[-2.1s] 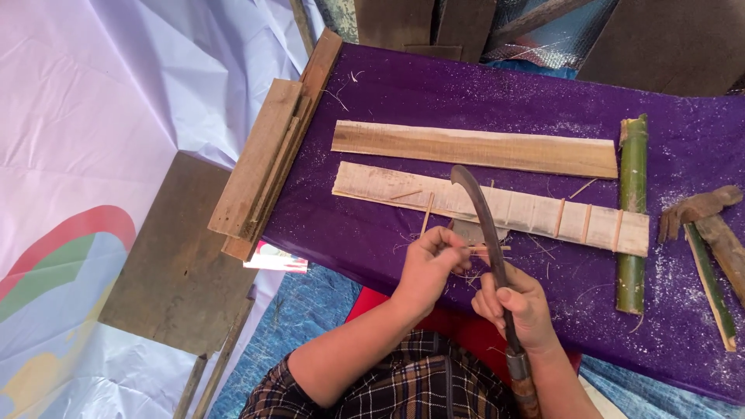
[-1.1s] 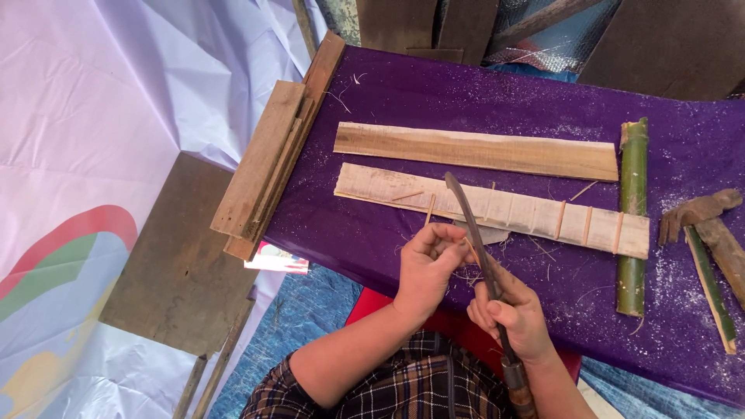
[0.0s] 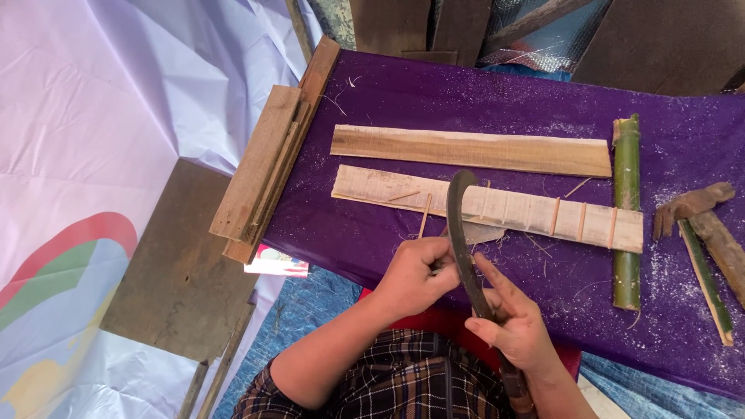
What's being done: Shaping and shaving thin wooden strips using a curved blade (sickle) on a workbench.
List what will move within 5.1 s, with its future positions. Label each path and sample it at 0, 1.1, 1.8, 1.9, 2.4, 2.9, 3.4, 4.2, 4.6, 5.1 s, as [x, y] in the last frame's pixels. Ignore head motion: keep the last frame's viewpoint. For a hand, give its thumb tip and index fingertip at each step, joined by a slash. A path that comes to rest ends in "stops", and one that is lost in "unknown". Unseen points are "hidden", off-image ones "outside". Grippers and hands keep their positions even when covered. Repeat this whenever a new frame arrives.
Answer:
curved sickle: [471, 285] [490, 280] [506, 275] [514, 275] [481, 281] [470, 287] [484, 283] [491, 278] [492, 284] [486, 282]
short thin wooden strip: [463, 258] [467, 261] [468, 269] [467, 259] [479, 259] [472, 264] [468, 263] [460, 273] [464, 269] [468, 250]
left hand: [461, 264]/[441, 277] [469, 263]/[465, 267] [460, 273]/[466, 270] [456, 265]/[468, 257] [464, 271]/[453, 282] [450, 276]/[452, 289] [450, 273]/[444, 285] [433, 288]/[435, 297] [455, 282]/[448, 288] [459, 245]/[458, 245]
right hand: [467, 322]/[477, 259] [491, 317]/[476, 256] [495, 296]/[504, 246] [501, 294]/[511, 241] [474, 309]/[476, 256] [464, 317]/[465, 264] [475, 318]/[494, 243] [483, 305]/[487, 249] [484, 312]/[483, 251] [480, 313]/[475, 253]

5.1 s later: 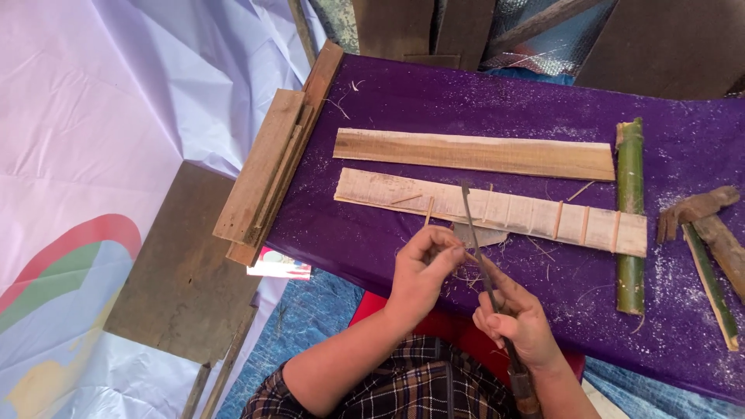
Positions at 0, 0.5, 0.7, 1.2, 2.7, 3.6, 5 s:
curved sickle: [488, 286] [642, 292] [664, 291] [668, 288] [656, 291] [656, 290] [649, 291]
short thin wooden strip: [469, 255] [529, 216] [533, 216] stops
short thin wooden strip: [406, 200] [406, 200] [406, 200] [406, 200] [406, 200] [406, 200] [507, 207]
left hand: [461, 250]/[459, 250] [534, 198]/[535, 200] [539, 198]/[543, 201] [539, 197]/[541, 201] [527, 227]/[528, 225] [509, 250]/[488, 252] [510, 215]/[511, 201]
right hand: [482, 317]/[477, 257] [629, 330]/[621, 265] [652, 330]/[638, 266] [658, 330]/[640, 268] [646, 330]/[631, 267] [643, 330]/[627, 267] [640, 327]/[625, 266]

